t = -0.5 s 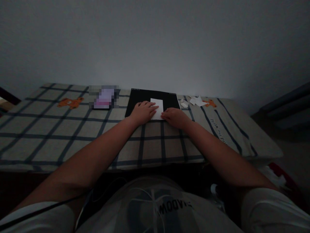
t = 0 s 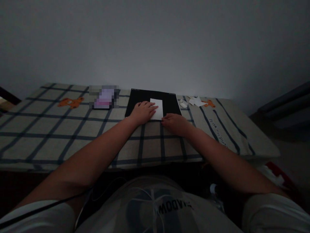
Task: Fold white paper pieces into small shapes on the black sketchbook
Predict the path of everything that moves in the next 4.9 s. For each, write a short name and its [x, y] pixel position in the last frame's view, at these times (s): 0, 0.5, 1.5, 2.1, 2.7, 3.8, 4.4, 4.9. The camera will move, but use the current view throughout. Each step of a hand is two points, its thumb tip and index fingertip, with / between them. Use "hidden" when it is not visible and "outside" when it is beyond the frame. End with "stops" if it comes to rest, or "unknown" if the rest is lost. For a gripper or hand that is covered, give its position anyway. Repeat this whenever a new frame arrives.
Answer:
white folded paper sheet: [156, 109] [157, 110] [155, 108] [152, 106] [151, 108] [156, 105] [155, 105] [152, 104]
left hand: [155, 111]/[158, 107] [155, 111]/[158, 107] [152, 118]/[154, 116] [151, 115]/[153, 107] [147, 109]/[146, 108] [152, 107]/[153, 103] [150, 110]/[152, 107] [151, 115]/[154, 110]
right hand: [165, 125]/[163, 127] [163, 121]/[162, 123] [158, 111]/[155, 109] [160, 111]/[156, 112] [158, 117]/[159, 113] [165, 101]/[162, 104] [166, 108]/[168, 111] [159, 114]/[154, 107]

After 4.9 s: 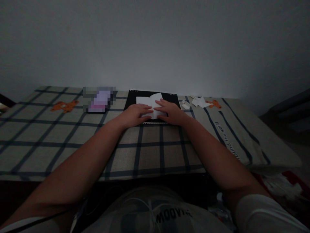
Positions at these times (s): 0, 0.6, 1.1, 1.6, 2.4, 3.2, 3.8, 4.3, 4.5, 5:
left hand: [150, 118]/[154, 112] [145, 114]/[150, 111] [151, 116]/[153, 113] [149, 118]/[150, 113] [148, 112]/[147, 114] [156, 117]/[154, 111] [148, 112]/[148, 109] stops
right hand: [159, 117]/[153, 109] [157, 117]/[155, 115] [156, 122]/[149, 117] [159, 118]/[156, 109] [160, 113]/[158, 116] [159, 109]/[155, 106] [159, 114]/[155, 112] stops

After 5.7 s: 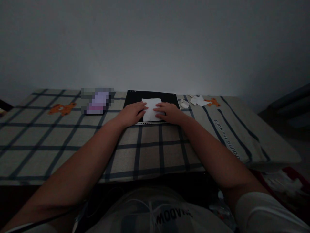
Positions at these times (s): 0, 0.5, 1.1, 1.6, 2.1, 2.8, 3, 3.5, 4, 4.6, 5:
right hand: [157, 115]/[153, 111] [157, 115]/[154, 110] [157, 115]/[153, 110] [152, 116]/[149, 116] [154, 116]/[150, 115] [153, 116]/[149, 115] [153, 116]/[149, 115] [149, 117]/[149, 117] stops

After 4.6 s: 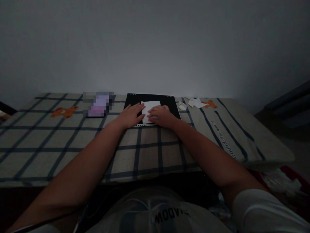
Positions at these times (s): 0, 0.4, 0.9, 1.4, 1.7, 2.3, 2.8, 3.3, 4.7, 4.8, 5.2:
left hand: [144, 115]/[145, 106] [143, 110]/[144, 106] [142, 107]/[142, 105] [143, 121]/[144, 106] [144, 124]/[144, 106] [144, 115]/[144, 108] [143, 111]/[142, 105] [141, 103]/[142, 101] [144, 109]/[143, 103] [144, 109]/[143, 102] [145, 113]/[147, 111]
right hand: [149, 119]/[148, 118] [149, 119]/[147, 118] [149, 119]/[147, 118] [149, 119]/[147, 118] [149, 119]/[147, 118] [149, 119]/[147, 118] [149, 119]/[147, 118] [149, 119]/[147, 118] [149, 121]/[145, 118] [149, 120]/[145, 117] [156, 115]/[148, 115]

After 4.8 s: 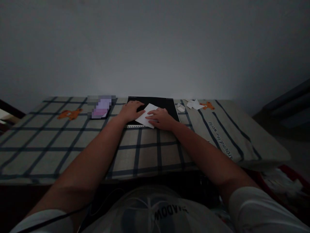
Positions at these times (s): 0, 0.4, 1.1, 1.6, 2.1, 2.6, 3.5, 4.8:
left hand: [144, 111]/[144, 104] [146, 115]/[147, 113] [148, 116]/[149, 115] [150, 124]/[151, 114] [148, 124]/[150, 116] [147, 113]/[147, 108] [148, 115]/[148, 110] [152, 119]/[151, 111]
right hand: [149, 122]/[145, 119] [156, 117]/[148, 116] [154, 124]/[152, 115] [154, 122]/[154, 116] [156, 123]/[154, 120] [155, 117]/[155, 119] unknown

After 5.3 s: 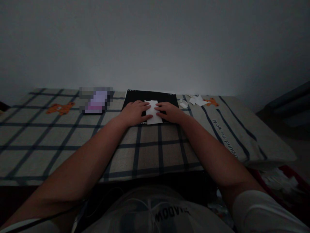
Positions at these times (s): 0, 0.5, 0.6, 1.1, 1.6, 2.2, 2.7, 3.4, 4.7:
left hand: [152, 116]/[152, 107] [152, 117]/[152, 108] [151, 116]/[152, 108] [151, 115]/[151, 106] [151, 115]/[151, 106] [151, 115]/[151, 106] [151, 115]/[152, 106] [150, 115]/[152, 106] [148, 110]/[149, 103]
right hand: [158, 114]/[153, 111] [157, 114]/[153, 111] [156, 114]/[152, 112] [155, 114]/[150, 112] [155, 114]/[150, 112] [154, 115]/[150, 114] [153, 116]/[150, 114] [153, 121]/[148, 112] [153, 117]/[149, 112]

